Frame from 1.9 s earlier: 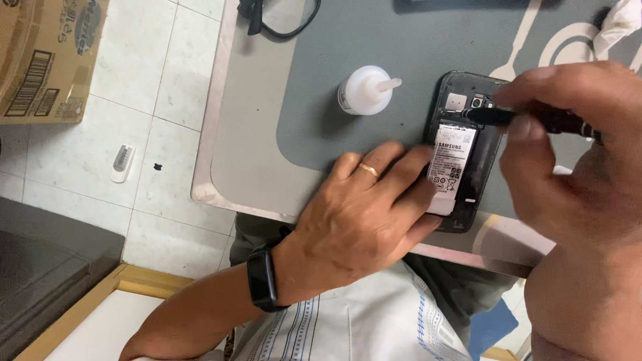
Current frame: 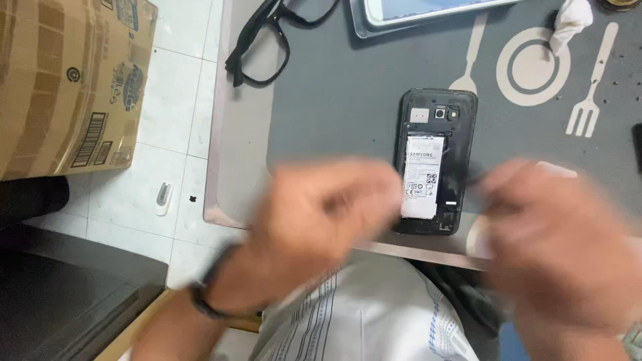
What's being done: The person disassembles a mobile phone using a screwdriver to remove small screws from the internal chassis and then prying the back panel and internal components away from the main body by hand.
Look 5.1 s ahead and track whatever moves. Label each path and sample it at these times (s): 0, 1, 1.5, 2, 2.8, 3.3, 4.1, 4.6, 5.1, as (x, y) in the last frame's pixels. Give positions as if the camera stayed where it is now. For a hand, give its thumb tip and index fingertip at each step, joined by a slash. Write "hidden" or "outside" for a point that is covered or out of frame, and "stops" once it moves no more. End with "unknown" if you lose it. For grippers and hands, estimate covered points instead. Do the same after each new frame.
small black screwdriver: hidden outside outside (591, 152) (433, 138) (400, 130) (437, 153) (458, 160) (439, 148)
opened Samsung phone with white battery: (434, 161) (434, 161) (434, 161) (434, 161) (438, 154) (434, 153) (433, 154) (444, 153) (449, 147)
left hand: (395, 187)/(394, 183) (354, 114)/(345, 91) (379, 173)/(374, 156) (383, 176)/(379, 163) (407, 192)/(402, 174) (403, 186)/(398, 179) (407, 145)/(393, 147) (401, 136)/(391, 157) (409, 130)/(397, 152)

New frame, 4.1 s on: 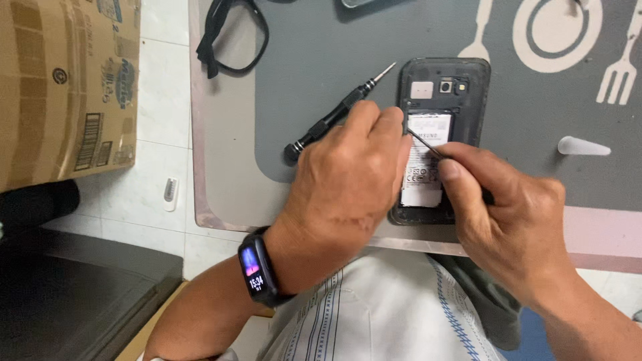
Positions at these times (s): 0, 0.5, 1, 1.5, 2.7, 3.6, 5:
small black screwdriver: (437, 152) (466, 151) (444, 136) (448, 125) (449, 121) (435, 117) (563, 163)
opened Samsung phone with white battery: (437, 141) (453, 140) (460, 132) (461, 128) (445, 123) (440, 119) (450, 126)
left hand: (407, 133)/(392, 136) (400, 123)/(390, 147) (408, 117)/(396, 141) (419, 117)/(398, 140) (394, 108)/(387, 144) (372, 114)/(382, 147) (412, 109)/(406, 130)
right hand: (453, 166)/(443, 154) (450, 160)/(440, 147) (434, 153)/(435, 143) (440, 138)/(439, 132) (442, 133)/(435, 129) (429, 129)/(427, 121) (514, 180)/(500, 174)

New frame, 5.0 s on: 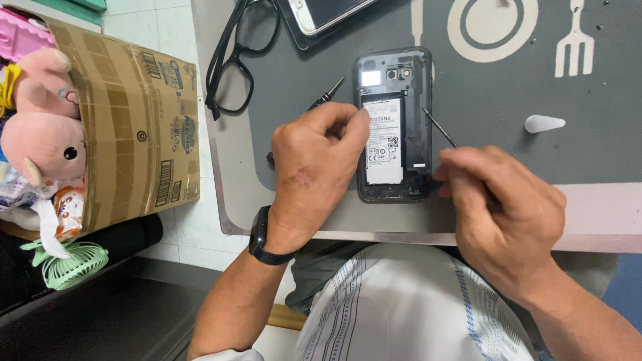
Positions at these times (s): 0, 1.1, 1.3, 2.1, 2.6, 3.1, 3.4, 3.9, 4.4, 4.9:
small black screwdriver: (450, 141) (336, 106) (336, 104) (345, 108) (341, 112) (343, 105) (343, 106) (342, 104) (342, 104) (321, 116)
opened Samsung phone with white battery: (394, 125) (384, 128) stops
left hand: (357, 117)/(360, 135) (327, 105)/(313, 131) (327, 103)/(311, 131) (334, 108)/(327, 140) (323, 111)/(322, 149) (329, 108)/(328, 140) (329, 105)/(329, 139) (335, 106)/(332, 135) (336, 107)/(332, 134) (312, 120)/(318, 133)
right hand: (460, 164)/(443, 160) (359, 122)/(384, 93) (362, 120)/(386, 90) (372, 109)/(369, 93) (390, 82)/(383, 75) (405, 75)/(376, 84) (411, 73)/(375, 86) (401, 75)/(375, 91) (392, 92)/(369, 88) (396, 77)/(370, 80)

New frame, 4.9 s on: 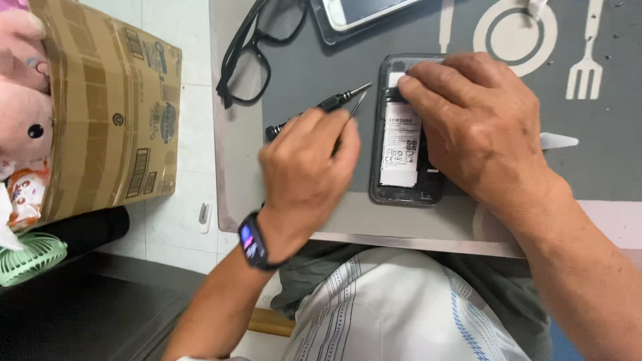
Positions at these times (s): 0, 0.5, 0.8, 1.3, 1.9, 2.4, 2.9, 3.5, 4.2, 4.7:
black and silver precision screwdriver: (325, 106) (313, 105) (373, 91) (510, 60) (467, 47) (453, 53) (444, 41) (447, 43) stops
small black screwdriver: (351, 114) (335, 161) stops
left hand: (342, 117)/(345, 132) (309, 123)/(304, 113) (371, 96)/(368, 106) (392, 121)/(367, 140) (381, 115)/(377, 137) (376, 114)/(371, 139) (378, 117)/(373, 140) (379, 117)/(376, 133) (383, 116)/(381, 128) (382, 118)/(381, 130)
right hand: (430, 82)/(404, 82) (445, 85)/(432, 78) (409, 101)/(420, 64) (520, 39)/outside (461, 45)/outside (449, 45)/outside (452, 42)/(424, 16) (440, 30)/(424, 22) unknown

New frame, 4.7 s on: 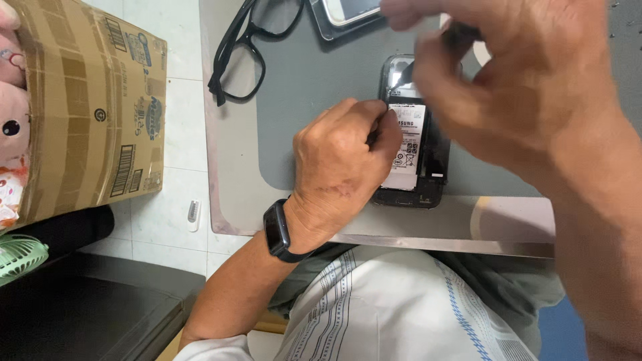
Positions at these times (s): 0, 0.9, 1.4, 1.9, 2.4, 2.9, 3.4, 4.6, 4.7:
black and silver precision screwdriver: (451, 42) hidden hidden hidden hidden (502, 275) (497, 254) (597, 227) (609, 240)
black plastic inner phone cover: (404, 77) (404, 77) (405, 88) (434, 102) (481, 105) outside (524, 178) (584, 174) (580, 166)
left hand: (380, 117)/(380, 129) (378, 122)/(380, 135) (384, 121)/(365, 136) (379, 114)/(383, 123) (394, 94)/(397, 107) (503, 221)/(482, 205) (347, 190)/(330, 166) (484, 174)/(438, 188) (481, 171)/(438, 185)
right hand: (452, 32)/(398, 16) (421, 101)/(437, 71) (424, 88)/(437, 105) (516, 254)/(517, 222) (444, 199)/(476, 150) (477, 206)/(458, 189) (486, 193)/(460, 213) (607, 242)/(628, 223) (589, 220)/(629, 192)

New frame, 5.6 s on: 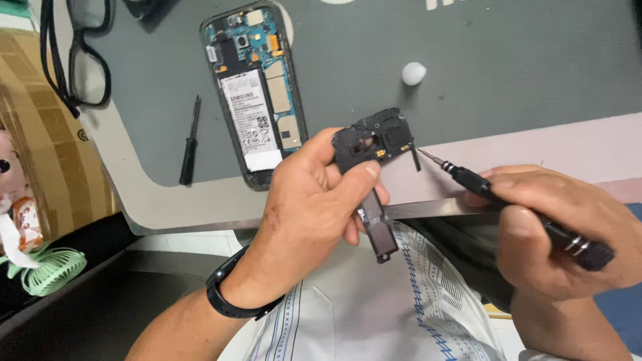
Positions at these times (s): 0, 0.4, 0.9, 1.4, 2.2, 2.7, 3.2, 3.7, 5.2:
black and silver precision screwdriver: (517, 208) (505, 206) (505, 208) (505, 208) (507, 207) (501, 207) (493, 211) (522, 182) (483, 178)
right hand: (520, 199)/(504, 186) (500, 210)/(492, 190) (497, 214)/(493, 189) (497, 212)/(493, 193) (498, 209)/(496, 191) (491, 207)/(489, 191) (483, 213)/(483, 203) (508, 170)/(488, 174) (518, 152)/(512, 160)

